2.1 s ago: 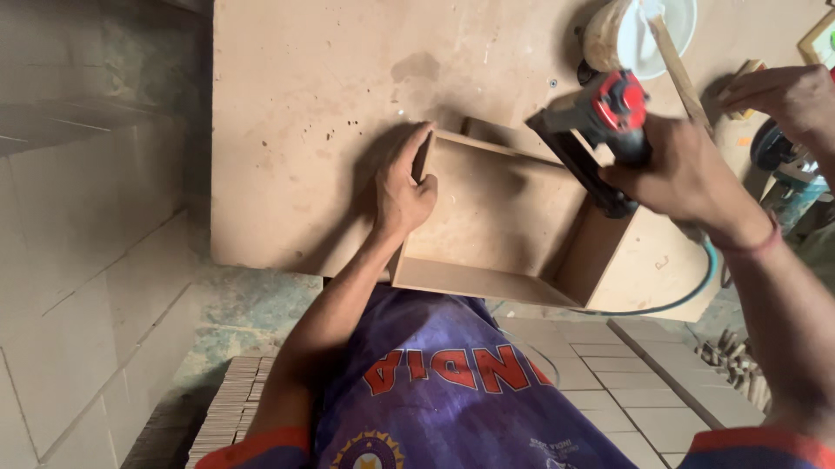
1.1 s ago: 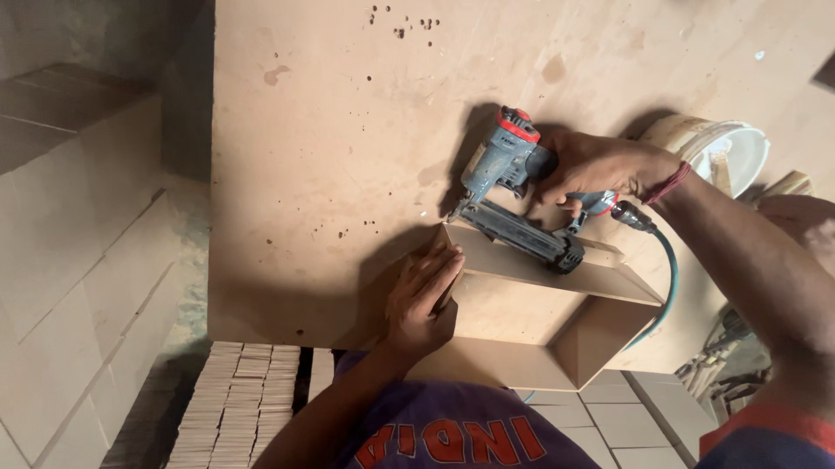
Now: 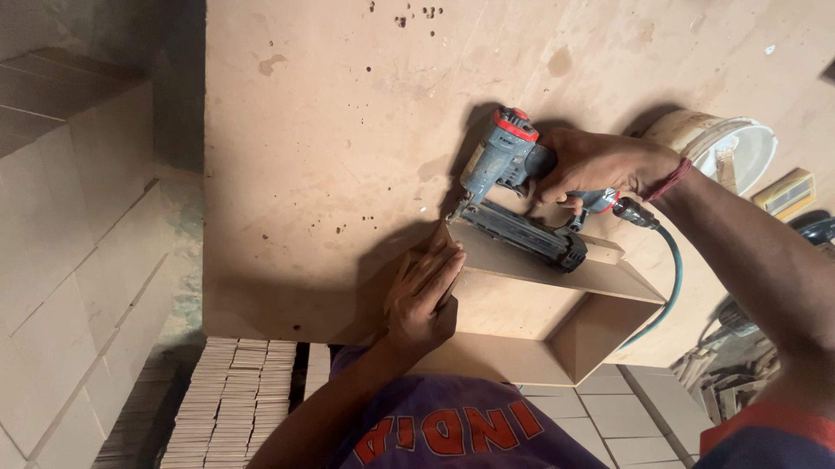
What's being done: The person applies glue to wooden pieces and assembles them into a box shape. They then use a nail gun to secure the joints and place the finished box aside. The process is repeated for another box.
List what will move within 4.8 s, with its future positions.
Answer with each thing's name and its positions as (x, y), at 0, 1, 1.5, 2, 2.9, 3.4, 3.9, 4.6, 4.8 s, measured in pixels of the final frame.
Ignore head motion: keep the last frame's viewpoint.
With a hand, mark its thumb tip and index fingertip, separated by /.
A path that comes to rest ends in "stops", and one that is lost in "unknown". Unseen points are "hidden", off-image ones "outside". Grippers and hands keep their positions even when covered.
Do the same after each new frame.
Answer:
grey and red pneumatic nail gun: (515, 189) (528, 192) (543, 211) (549, 215) (699, 400) (759, 346) (788, 353) (789, 347) (789, 346)
rectangular wooden box frame: (535, 306) (536, 303) (535, 304) (534, 307) (547, 249) stops
left hand: (442, 289)/(460, 254) (448, 283)/(466, 261) (441, 282)/(434, 247) (439, 284)/(429, 243) (587, 415)/(576, 395) (688, 403)/(658, 384) (700, 400)/(666, 377) (703, 393)/(667, 376) (702, 391)/(668, 373)
right hand: (537, 205)/(547, 199) (551, 213)/(558, 209) (570, 235)/(578, 232) (569, 241)/(582, 243) (695, 411)/(698, 379) (764, 331)/(749, 323) outside outside outside

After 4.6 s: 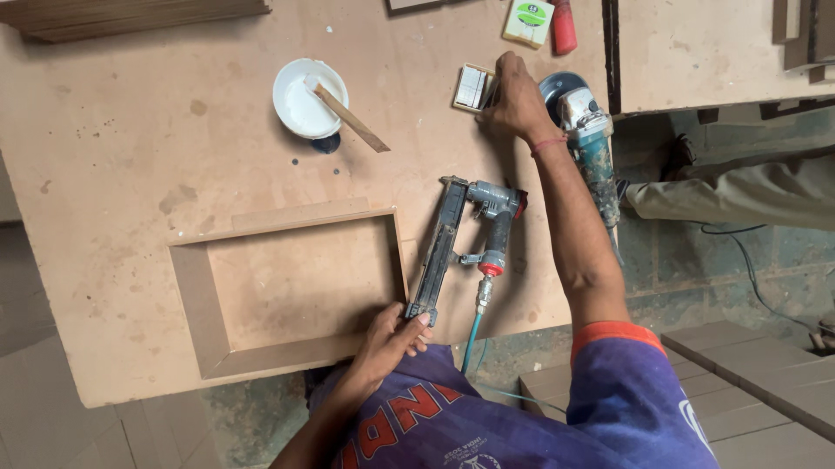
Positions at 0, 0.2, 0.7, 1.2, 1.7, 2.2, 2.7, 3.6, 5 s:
grey and red pneumatic nail gun: (467, 234) (468, 234) (469, 236) (469, 237) (464, 237) (463, 236) (455, 238) (461, 230) (232, 197)
rectangular wooden box frame: (290, 292) (290, 292) (290, 292) (290, 292) (290, 292) (290, 292) (290, 292) (290, 292) (301, 308)
orange strip of nails: (487, 97) (488, 95) (494, 79) (496, 91) (465, 204) (452, 200) (442, 205) hidden hidden
left hand: (424, 315)/(420, 322) (423, 314)/(421, 319) (426, 316)/(423, 321) (428, 317)/(424, 321) (428, 312)/(424, 317) (425, 312)/(423, 318) (423, 306)/(421, 316) (442, 270)/(441, 282) (191, 322)/(162, 283)
right hand: (479, 116)/(501, 73) (472, 113)/(501, 80) (495, 86)/(502, 73) (505, 84)/(500, 95) (469, 187)/(469, 187) (473, 198)/(477, 179) (455, 206)/(466, 194) (479, 209)/(498, 190) (243, 212)/(252, 206)

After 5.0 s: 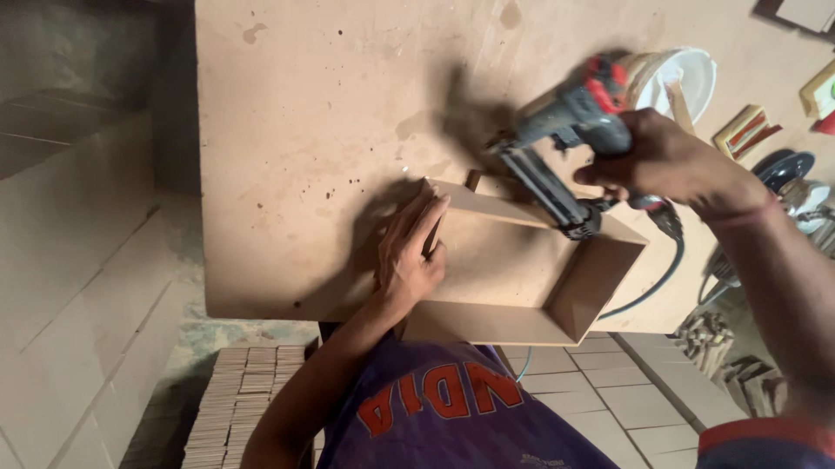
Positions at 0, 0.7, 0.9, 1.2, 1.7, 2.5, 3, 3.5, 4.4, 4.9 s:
grey and red pneumatic nail gun: (571, 146) (491, 150) (491, 152) (496, 150) (500, 154) (511, 160) (519, 129) (453, 188) (412, 171) (413, 169)
rectangular wooden box frame: (515, 264) (534, 253) (534, 252) (533, 248) (532, 243) (525, 230) (515, 232) (556, 309) stops
left hand: (432, 242)/(440, 195) (441, 248)/(450, 214) (443, 248)/(451, 212) (443, 246)/(450, 212) (442, 249)/(454, 218) (436, 242)/(412, 203) (428, 221)/(404, 170) (377, 206)/(333, 153) (356, 129)/(403, 115) (358, 126)/(403, 113)
right hand: (590, 178)/(587, 168) (517, 165)/(513, 159) (517, 167)/(516, 160) (523, 167)/(524, 158) (527, 171)/(530, 161) (541, 180)/(537, 168) (563, 168)/(515, 121) (415, 248)/(491, 167) (356, 208)/(427, 175) (356, 206)/(424, 173)

